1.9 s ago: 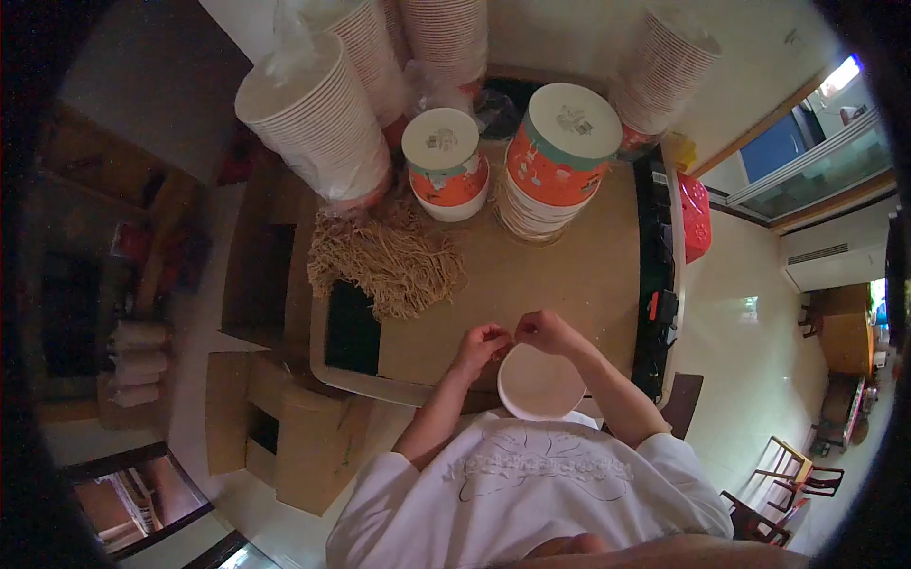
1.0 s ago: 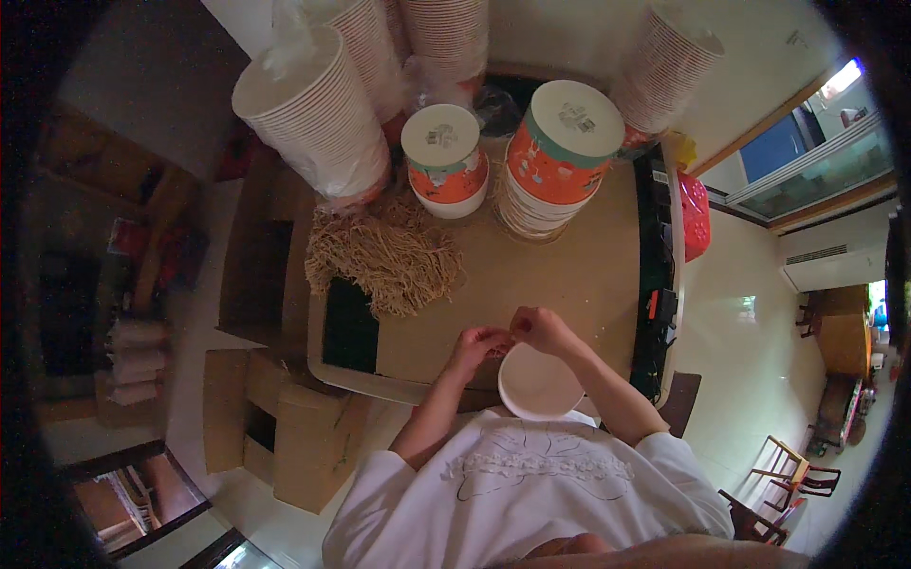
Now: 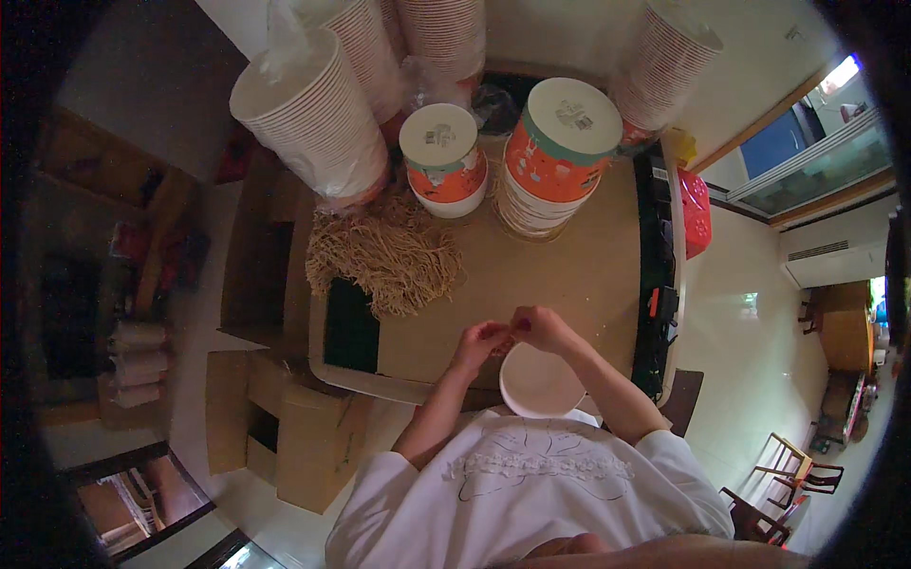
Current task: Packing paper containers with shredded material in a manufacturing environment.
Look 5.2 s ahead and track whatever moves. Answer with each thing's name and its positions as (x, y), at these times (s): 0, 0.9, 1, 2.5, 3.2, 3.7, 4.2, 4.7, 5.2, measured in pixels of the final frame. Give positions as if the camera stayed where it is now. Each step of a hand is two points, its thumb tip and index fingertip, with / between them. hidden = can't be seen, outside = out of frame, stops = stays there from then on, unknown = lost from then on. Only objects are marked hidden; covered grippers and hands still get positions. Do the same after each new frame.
piece of brown twine: (510, 333) (510, 333) (510, 333) (511, 331) (513, 330) (515, 326) (517, 325) (522, 310) (529, 311)
left hand: (505, 335)/(506, 331) (505, 334)/(508, 332) (505, 333)/(507, 332) (515, 333)/(506, 334) (504, 331)/(503, 330) (507, 320)/(509, 322) (509, 325)/(507, 325) (517, 309)/(514, 309) (520, 312)/(519, 310)
right hand: (515, 333)/(516, 328) (517, 335)/(516, 331) (517, 335)/(516, 331) (518, 334)/(520, 332) (520, 331)/(520, 330) (525, 329)/(524, 326) (526, 325)/(528, 325) (527, 311)/(533, 320) (533, 314)/(537, 321)

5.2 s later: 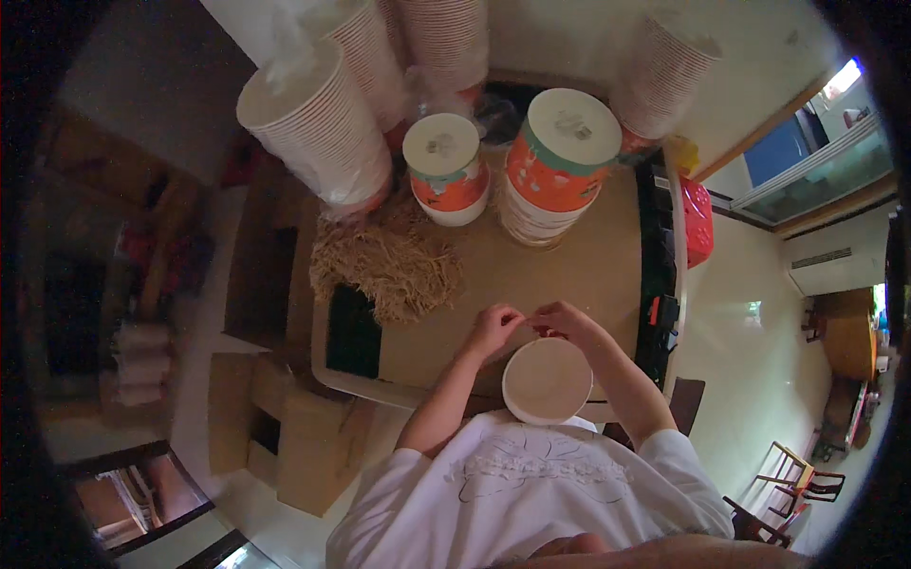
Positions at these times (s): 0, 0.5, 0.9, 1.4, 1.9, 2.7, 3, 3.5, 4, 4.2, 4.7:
left hand: (519, 319)/(518, 318) (509, 309)/(507, 310) (519, 315)/(515, 317) (516, 330)/(517, 319) (530, 336)/(534, 331) (530, 335)/(533, 331) (530, 318)/(531, 315) (528, 324)/(530, 321) stops
right hand: (532, 322)/(537, 329) (539, 332)/(538, 337) (541, 339)/(540, 342) (548, 329)/(543, 327) (541, 347)/(540, 341) (544, 346)/(541, 341) (549, 331)/(545, 333) (542, 337)/(540, 340) (549, 333)/(542, 336) (549, 335)/(542, 338) (552, 343)/(544, 339)

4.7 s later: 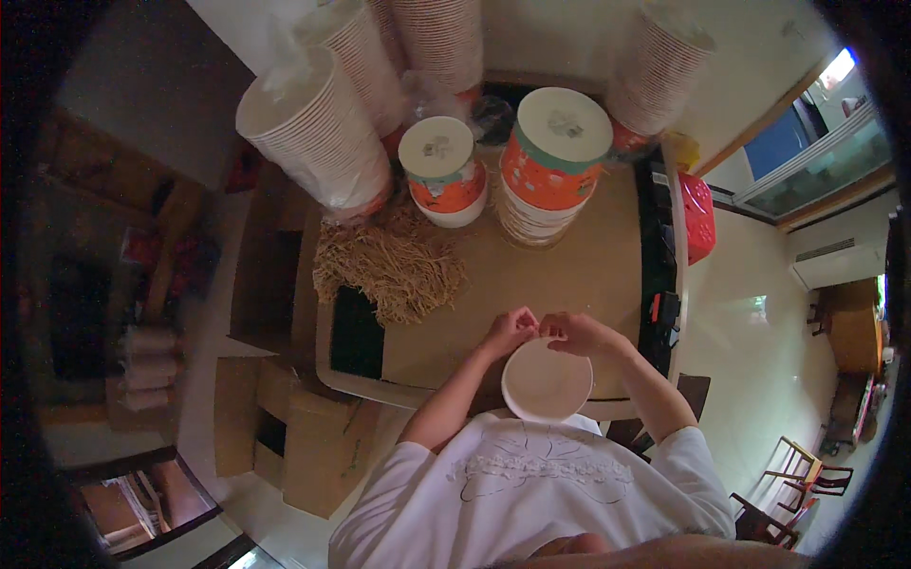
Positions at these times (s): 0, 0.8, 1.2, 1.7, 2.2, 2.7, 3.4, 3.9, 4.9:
orange and white paper bucket: (547, 378) (545, 309) (544, 331) (550, 336) (574, 354) (540, 329) (537, 323) (545, 325) (542, 371)
piece of brown twine: (539, 330) (507, 344) (526, 325) (555, 299) (631, 305) (594, 363) (566, 363) (566, 362) (549, 330)
left hand: (533, 329)/(532, 324) (499, 340)/(503, 329) (521, 329)/(524, 320) (517, 281)/(513, 265) (533, 358)/(545, 346) (520, 356)/(530, 341) (524, 357)/(534, 351) (530, 353)/(535, 347) (530, 335)/(531, 328)
right hand: (555, 341)/(547, 338) (571, 342)/(586, 312) (589, 337)/(596, 314) (559, 303)/(545, 310) (630, 326)/(605, 334) (579, 379)/(582, 374) (567, 370)/(575, 367) (567, 368)/(576, 363) (576, 347)/(567, 335)

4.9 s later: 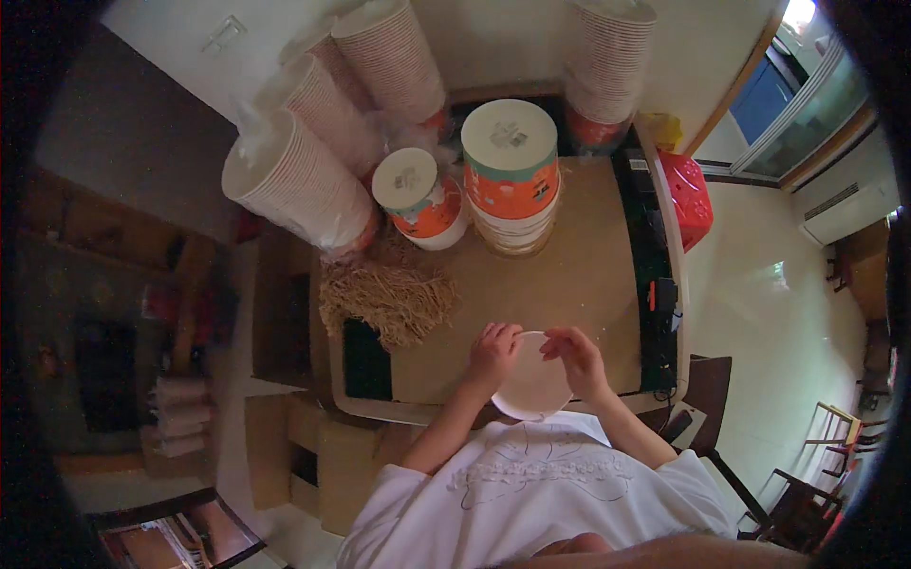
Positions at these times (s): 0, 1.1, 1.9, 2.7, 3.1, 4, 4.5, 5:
piece of brown twine: (534, 334) (520, 357) (513, 336) (514, 337) (514, 338) (517, 339) (513, 312) (519, 326)
left hand: (518, 341)/(517, 334) (521, 369)/(519, 365) (503, 331)/(511, 328) (502, 333)/(513, 328) (505, 337)/(514, 331) (510, 335)/(515, 332) (506, 314)/(509, 310) (515, 337)/(517, 328)
right hand: (561, 347)/(549, 337) (522, 344)/(518, 351) (519, 347)/(515, 346) (517, 344)/(513, 344) (517, 345)/(514, 347) (522, 341)/(517, 345) (522, 320)/(520, 315) (520, 324)/(522, 324)

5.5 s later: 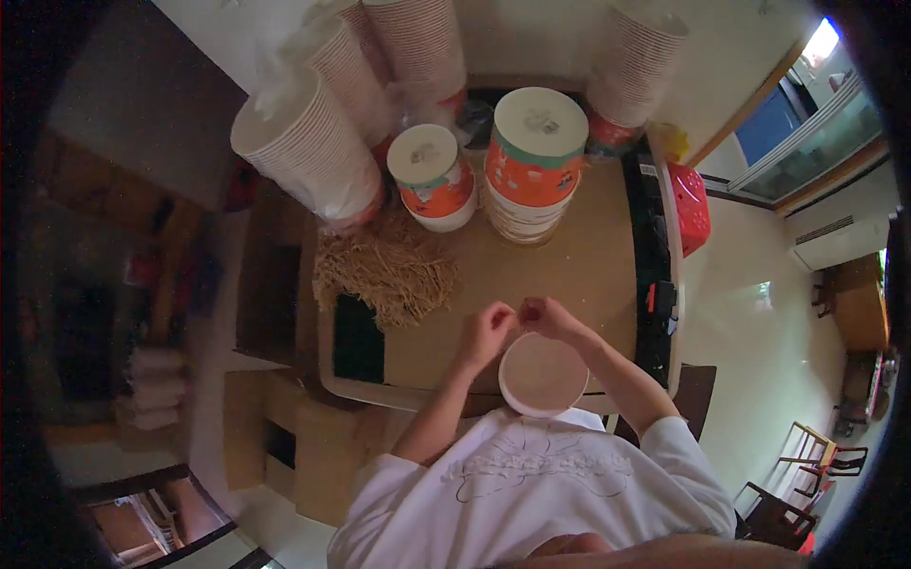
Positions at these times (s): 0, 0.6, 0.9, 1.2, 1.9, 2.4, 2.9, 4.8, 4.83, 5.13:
piece of brown twine: (518, 319) (511, 324) (512, 329) (513, 339) (514, 321) (515, 324) (506, 322) (514, 320) stops
left hand: (508, 320)/(510, 315) (507, 328)/(506, 330) (500, 324)/(503, 328) (508, 342)/(503, 339) (504, 330)/(511, 317) (505, 329)/(504, 325) (494, 317)/(494, 310) (513, 320)/(512, 315) (513, 319)/(511, 314) (520, 328)/(514, 323)

